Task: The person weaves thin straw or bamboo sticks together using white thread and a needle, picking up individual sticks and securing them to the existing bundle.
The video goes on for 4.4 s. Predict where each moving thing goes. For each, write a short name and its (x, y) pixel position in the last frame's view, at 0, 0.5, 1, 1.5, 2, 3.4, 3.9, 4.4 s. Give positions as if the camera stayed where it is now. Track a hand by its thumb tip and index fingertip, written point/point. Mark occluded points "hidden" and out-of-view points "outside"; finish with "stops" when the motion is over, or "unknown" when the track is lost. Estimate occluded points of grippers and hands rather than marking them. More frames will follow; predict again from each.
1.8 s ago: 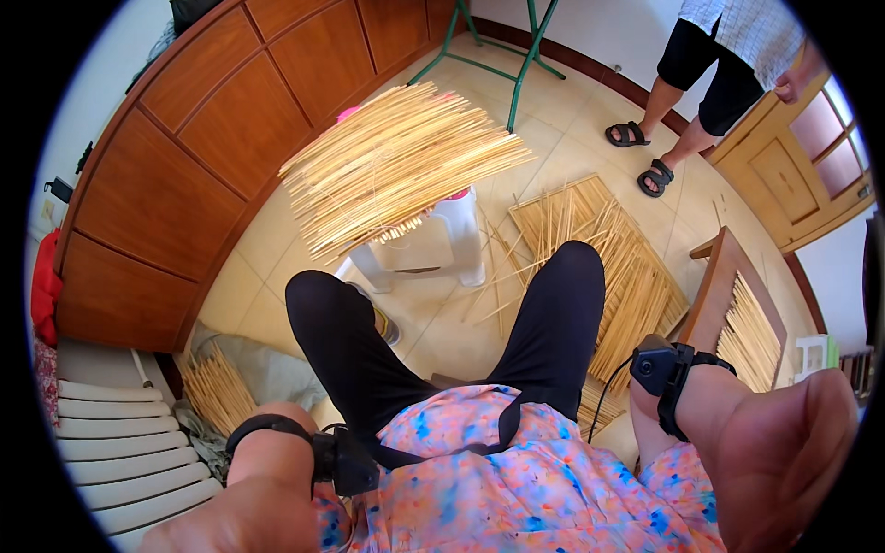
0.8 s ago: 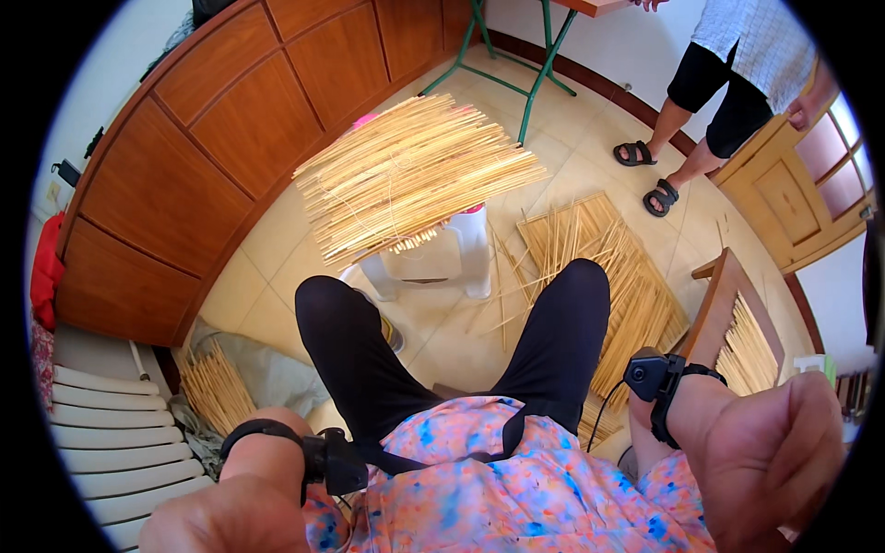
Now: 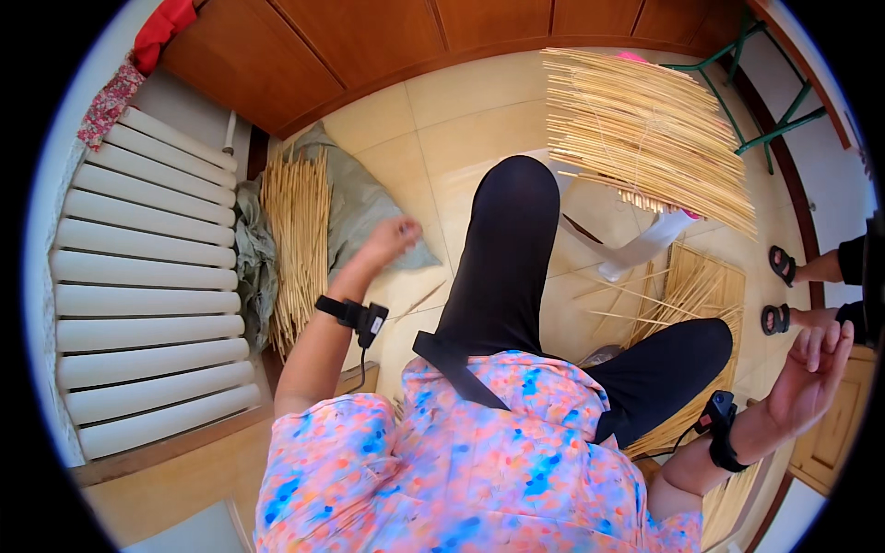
woven straw stick mat: (643, 134) (643, 134) (643, 134) (647, 150) (640, 159) (643, 163) (638, 173) (658, 162)
left hand: (420, 234)/(419, 233) (440, 334)/(441, 327) (442, 299)/(440, 296) (452, 272)/(449, 270) (464, 249)/(460, 250) (444, 71)/(447, 74) (635, 104)/(646, 99) (633, 128)/(632, 125)
right hand: (843, 348)/(841, 327) (805, 305)/(803, 292) (724, 272)/(728, 267) (648, 247)/(668, 228) (658, 269)/(658, 254) (646, 251)/(666, 236) (651, 259)/(674, 250) (730, 236)/(721, 232)

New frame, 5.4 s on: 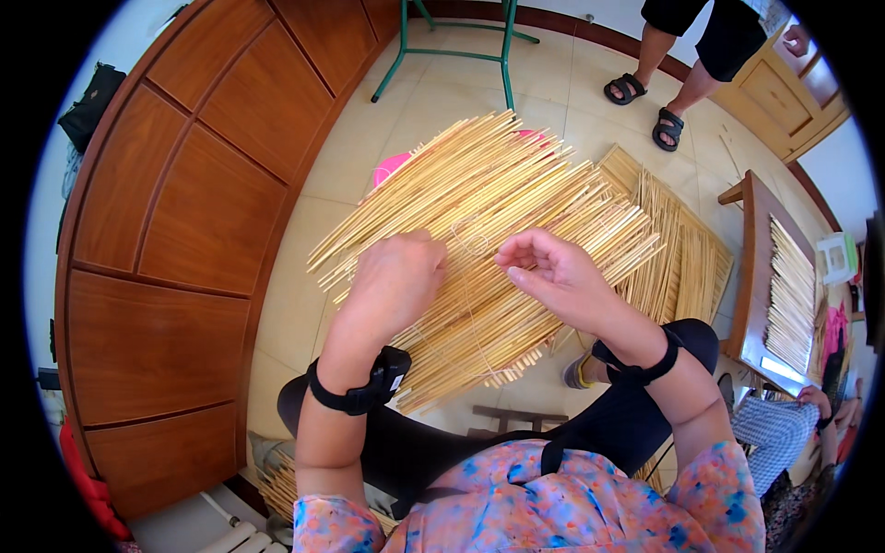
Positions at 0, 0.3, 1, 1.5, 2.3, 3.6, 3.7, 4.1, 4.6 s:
white thread: (465, 249) (465, 263) (468, 269) (465, 273) (524, 239) (470, 252) (474, 249) (470, 255) (512, 237)
long metal needle: hidden hidden hidden hidden (506, 175) (483, 226) (484, 225) (481, 242) (495, 234)
left hand: (435, 267)/(431, 268) (453, 299)/(447, 297) (440, 230)/(443, 218) (453, 227)/(448, 223) (497, 225)/(499, 228) (442, 203)/(455, 210) (448, 209)/(461, 210) (461, 212)/(459, 221) (497, 244)/(488, 243)
right hand: (509, 271)/(503, 258) (497, 307)/(495, 283) (524, 274)/(525, 267) (518, 276)/(518, 274) (533, 231)/(508, 191) (496, 262)/(492, 256) (496, 262)/(492, 256) (491, 261)/(491, 248) (529, 233)/(528, 242)

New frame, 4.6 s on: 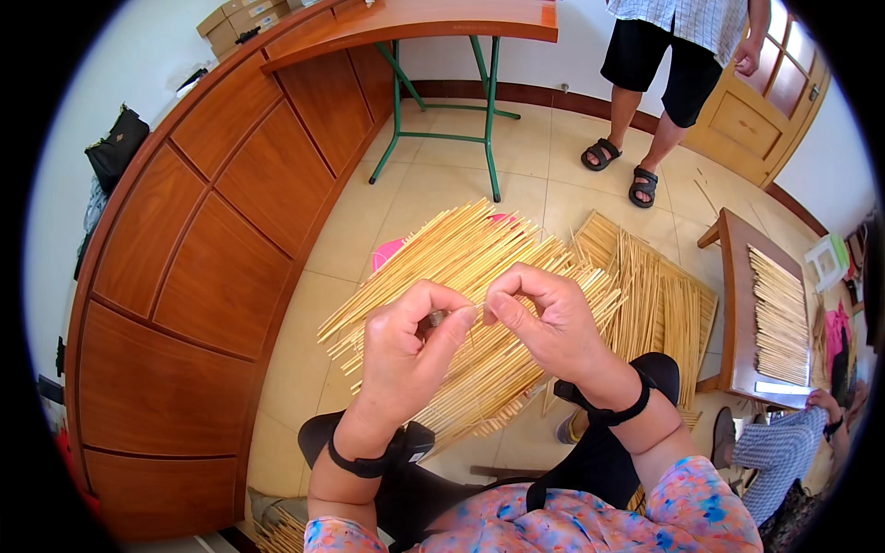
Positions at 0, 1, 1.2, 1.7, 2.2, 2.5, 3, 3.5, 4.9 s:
white thread: (476, 307) (468, 296) (475, 304) (498, 309) (492, 313) (486, 309) (477, 457) hidden (487, 339)
long metal needle: (466, 306) (488, 290) (489, 290) (511, 274) (504, 284) (501, 286) (527, 261) hidden (479, 312)
left hand: (466, 313)/(459, 313) (452, 305)/(450, 300) (459, 311)/(458, 306) (460, 317)/(456, 272) (485, 321)/(474, 301) (474, 317)/(470, 310) outside/(482, 552) (453, 403)/(454, 397) (478, 320)/(473, 324)
right hand: (489, 303)/(490, 310) (479, 312)/(478, 293) (480, 314)/(476, 283) (497, 293)/(499, 285) (495, 301)/(501, 293) (492, 307)/(496, 297) (509, 285)/(507, 282) (489, 331)/(487, 322) (483, 314)/(485, 306)

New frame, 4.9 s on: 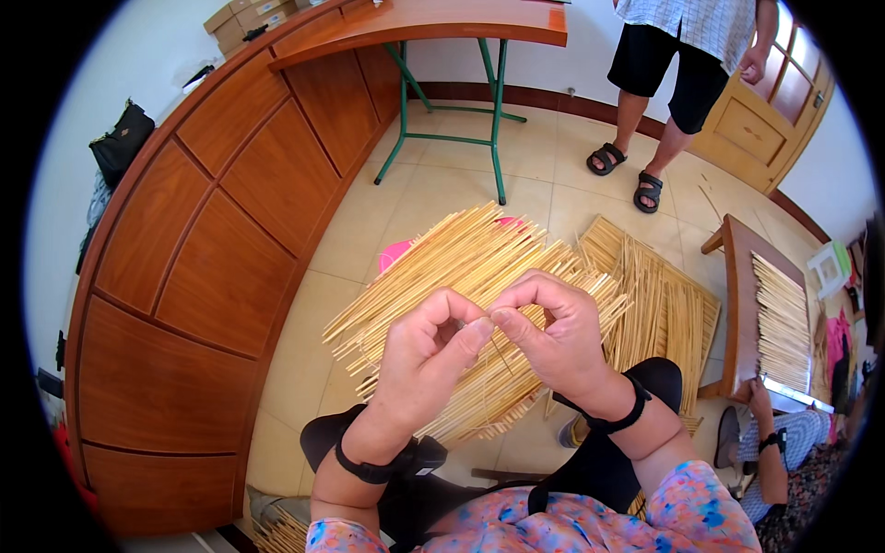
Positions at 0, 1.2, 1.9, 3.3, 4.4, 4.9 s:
white thread: (495, 343) (480, 317) (480, 317) (479, 365) (469, 364) (470, 366)
left hand: (487, 323)/(481, 327) (471, 322)/(461, 321) (470, 323)/(460, 318) (469, 369)/(457, 370) (459, 368)/(447, 372) (460, 370)/(448, 374)
right hand: (492, 317)/(494, 309) (487, 326)/(489, 319) (485, 329)/(485, 319) (482, 365)/(483, 355) unknown

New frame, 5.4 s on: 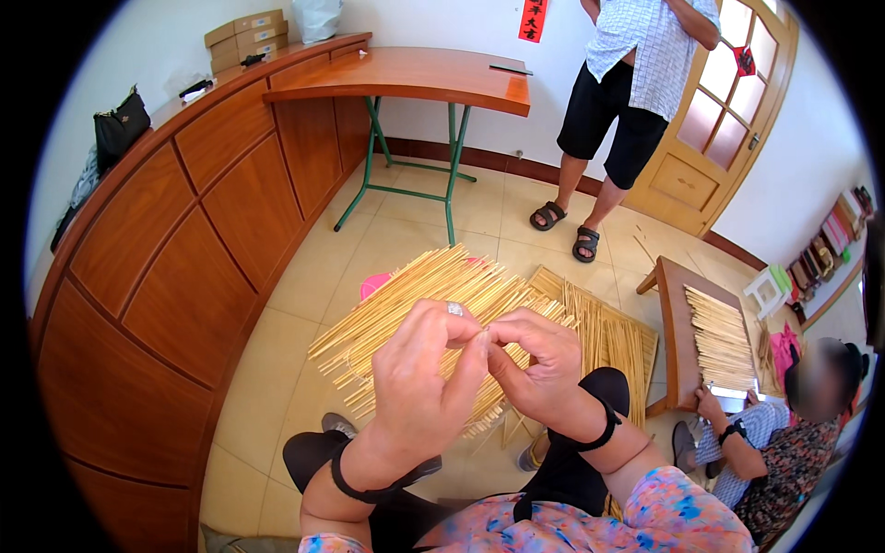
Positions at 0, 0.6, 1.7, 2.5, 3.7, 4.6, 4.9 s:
white thread: (485, 330) (483, 330) (489, 336) (492, 338) (499, 341) (434, 300) (415, 327)
right hand: (479, 344)/(482, 333) (475, 346)/(480, 336) (495, 339)/(495, 329) (498, 341)/(494, 320) (507, 336)/(492, 343) (562, 286)/(550, 302) (528, 353)/(525, 360)

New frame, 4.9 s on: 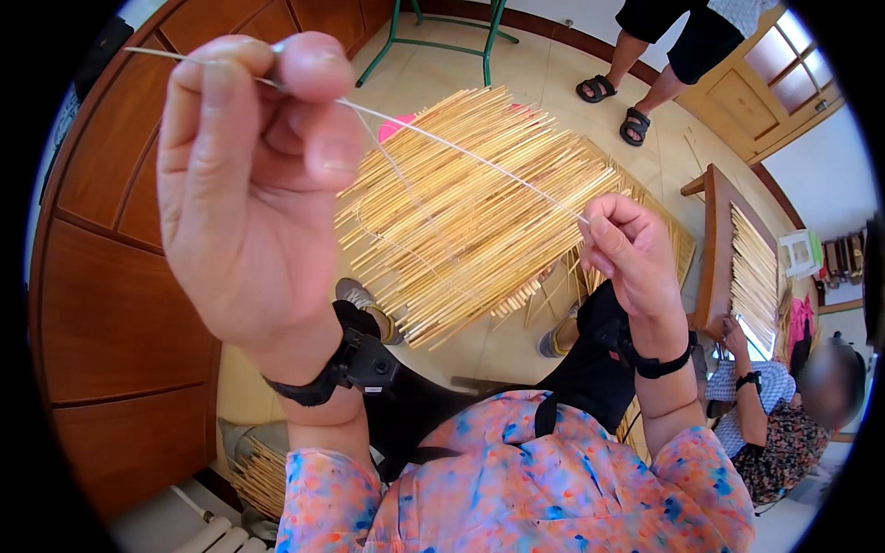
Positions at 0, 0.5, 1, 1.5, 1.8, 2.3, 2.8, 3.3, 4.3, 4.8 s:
woven straw stick mat: (463, 210) (463, 210) (463, 210) (463, 210) (463, 210) (463, 210) (463, 210) (483, 201) (533, 185) (538, 185)
white thread: (449, 147) (390, 177) (368, 186) (343, 197) (308, 207) (284, 227) (204, 227) (198, 247) (282, 410) (397, 450)
long metal needle: (210, 65) (142, 106) (107, 139) (123, 117) (84, 174) (72, 204) hidden hidden hidden hidden
left hand: (204, 93)/(268, 32) (139, 133)/(190, 61) (98, 166)/(133, 128) (122, 145)/(146, 107) (80, 190)/(92, 162) (66, 215)/(72, 196) (41, 312)/(46, 272) (44, 308)/(52, 262) unknown
right hand: (593, 219)/(585, 227) (556, 264)/(558, 267) (536, 283)/(530, 269) (457, 295)/(425, 277) (486, 263)/(470, 265) (486, 262)/(466, 220) (535, 293)/(540, 311) (521, 282)/(501, 284) (579, 210)/(576, 206) (574, 206)/(571, 208)

